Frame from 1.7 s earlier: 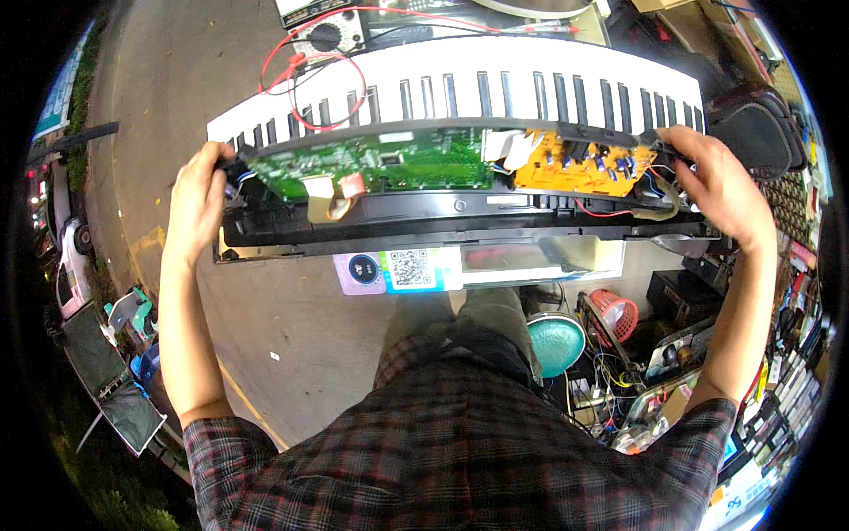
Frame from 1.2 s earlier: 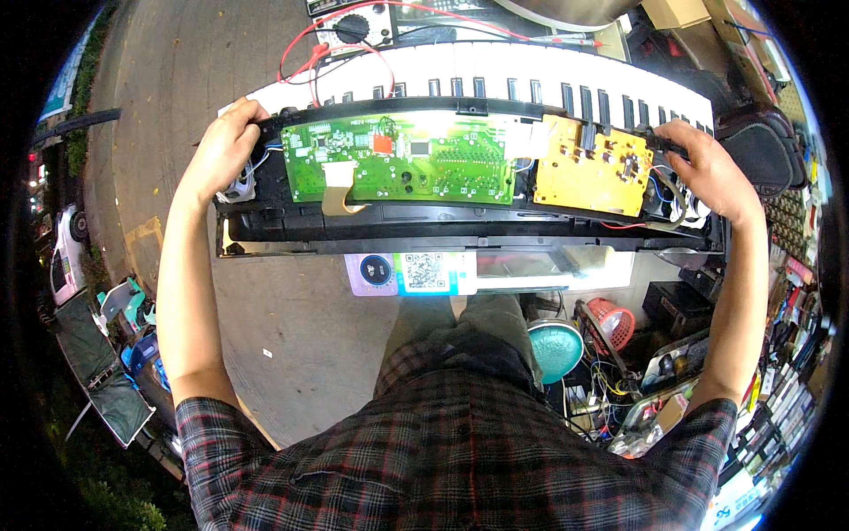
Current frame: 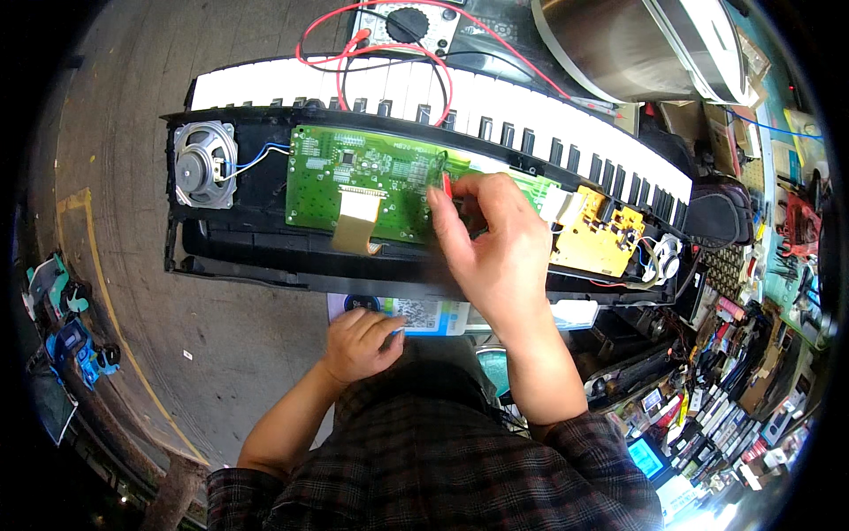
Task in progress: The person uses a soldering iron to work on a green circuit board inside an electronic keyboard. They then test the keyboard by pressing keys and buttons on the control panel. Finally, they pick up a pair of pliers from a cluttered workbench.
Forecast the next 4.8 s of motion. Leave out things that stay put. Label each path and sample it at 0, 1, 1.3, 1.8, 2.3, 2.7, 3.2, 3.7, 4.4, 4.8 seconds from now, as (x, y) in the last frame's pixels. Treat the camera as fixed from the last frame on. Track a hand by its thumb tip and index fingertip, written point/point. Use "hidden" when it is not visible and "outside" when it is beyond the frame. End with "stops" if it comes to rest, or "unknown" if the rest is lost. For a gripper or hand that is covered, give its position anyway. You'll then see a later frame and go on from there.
left hand: (396, 332)/(399, 320) (396, 335)/(404, 324) (395, 334)/(403, 324) (396, 332)/(402, 323) (395, 331)/(403, 322) (396, 330)/(403, 323) (395, 330)/(402, 322) (395, 330)/(401, 322) (397, 338)/(387, 334) (418, 345)/(421, 319)
right hand: (435, 198)/(461, 198) (486, 185)/(439, 194) (483, 186)/(437, 195) (483, 183)/(453, 196) (472, 196)/(448, 193) (475, 196)/(445, 197) (475, 201)/(446, 201) (485, 208)/(452, 200) (624, 491)/(588, 502) (497, 306)/(498, 281)

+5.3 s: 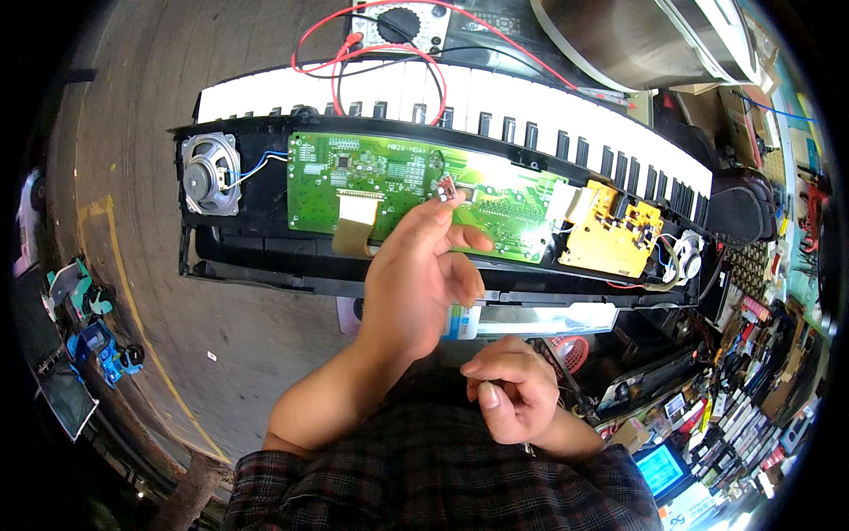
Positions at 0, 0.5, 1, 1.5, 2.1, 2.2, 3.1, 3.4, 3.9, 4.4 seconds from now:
left hand: (433, 206)/(463, 199) (441, 201)/(441, 197) (441, 207)/(437, 201) (436, 206)/(438, 194) (408, 379)/(402, 369) (388, 381)/(375, 376) (334, 296)/(333, 278) (345, 341)/(342, 336) (431, 220)/(468, 209) (450, 209)/(462, 207)
right hand: (470, 385)/(468, 365) (459, 394)/(454, 375) (457, 387)/(453, 367) (437, 390)/(429, 372) (436, 399)/(451, 395) (446, 401)/(461, 396) (497, 357)/(515, 335) (497, 361)/(516, 338) (488, 363)/(514, 333) (484, 364)/(510, 334)

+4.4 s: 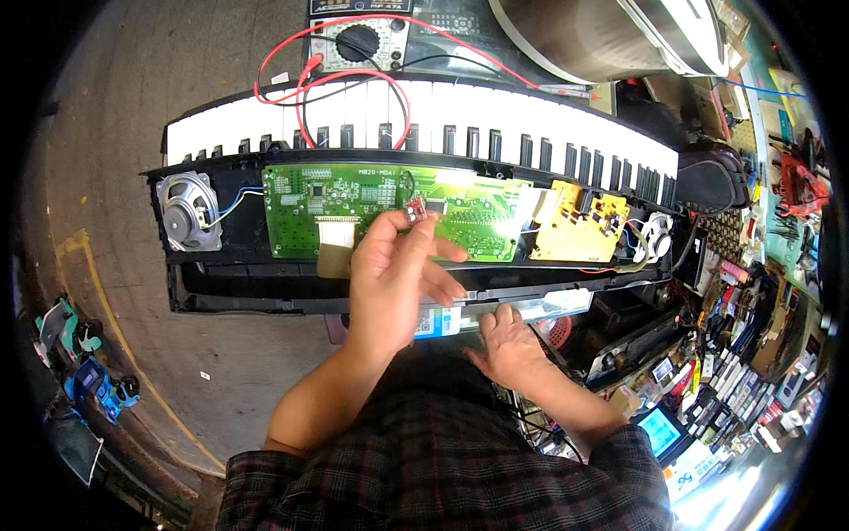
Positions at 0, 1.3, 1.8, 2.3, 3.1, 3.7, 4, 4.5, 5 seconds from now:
left hand: (422, 223)/(434, 217) (416, 220)/(404, 227) (416, 218)/(398, 219) (413, 223)/(397, 212) (411, 386)/(416, 372) (383, 347)/(375, 342) (377, 347)/(369, 344) (369, 323)/(348, 315) (326, 323)/(320, 311)

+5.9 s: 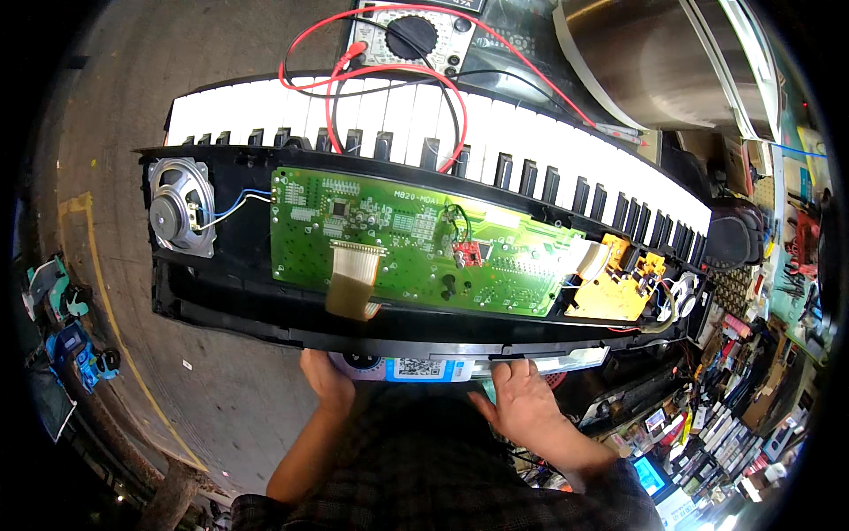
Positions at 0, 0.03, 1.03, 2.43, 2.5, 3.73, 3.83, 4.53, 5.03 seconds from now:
left hand: (313, 340)/(324, 319) (313, 340)/(325, 319) (316, 341)/(322, 315) (313, 337)/(323, 311) (313, 337)/(322, 311) (299, 347)/(295, 345) (284, 363)/(276, 362) (270, 273)/(312, 156) (271, 285)/(309, 173)
right hand: (475, 398)/(503, 376) (475, 398)/(503, 376) (476, 396)/(503, 372) (475, 394)/(503, 371) (475, 395)/(503, 372) (478, 386)/(501, 361) (480, 394)/(499, 371) (589, 314)/(635, 251) (599, 308)/(631, 249)

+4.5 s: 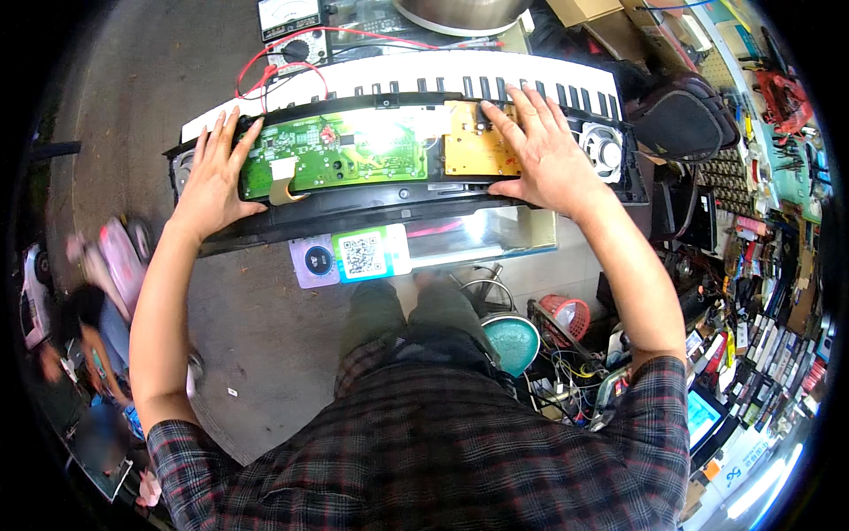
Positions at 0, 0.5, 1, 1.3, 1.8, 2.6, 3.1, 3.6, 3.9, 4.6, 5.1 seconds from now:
left hand: (251, 203)/(258, 118) (250, 206)/(255, 123) (256, 212)/(261, 130) (253, 215)/(259, 132) (257, 211)/(242, 153) (368, 270)/(368, 253) stops
right hand: (499, 181)/(489, 102) (509, 175)/(481, 102) (511, 180)/(485, 104) (509, 185)/(490, 106) (489, 214)/(481, 146) (424, 70)/(424, 55) (425, 63)/(423, 49) (422, 65)/(425, 51) (418, 67)/(422, 51) (390, 71)/(396, 58) (381, 66)/(385, 48)

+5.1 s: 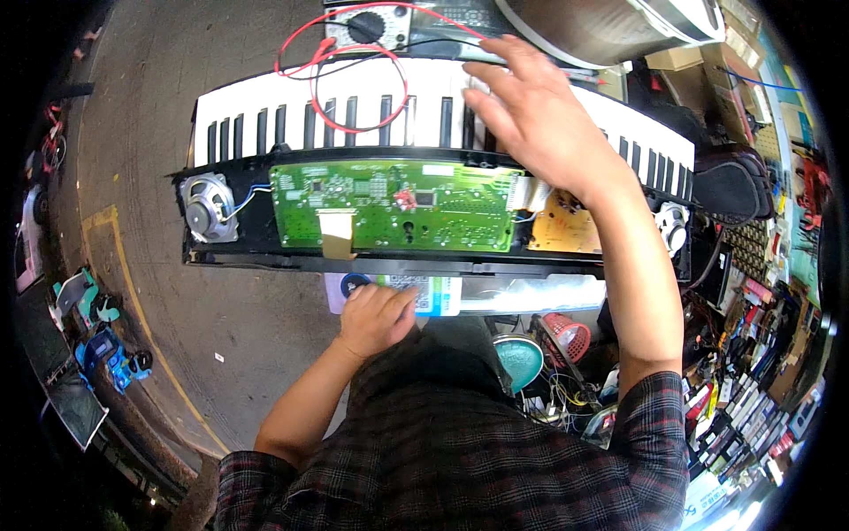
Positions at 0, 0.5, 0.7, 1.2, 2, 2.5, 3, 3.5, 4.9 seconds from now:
right hand: (480, 101)/(482, 71) (445, 372)/(462, 367) (472, 356)/(487, 351) (479, 333)/(484, 322) (479, 329)/(483, 321) stops

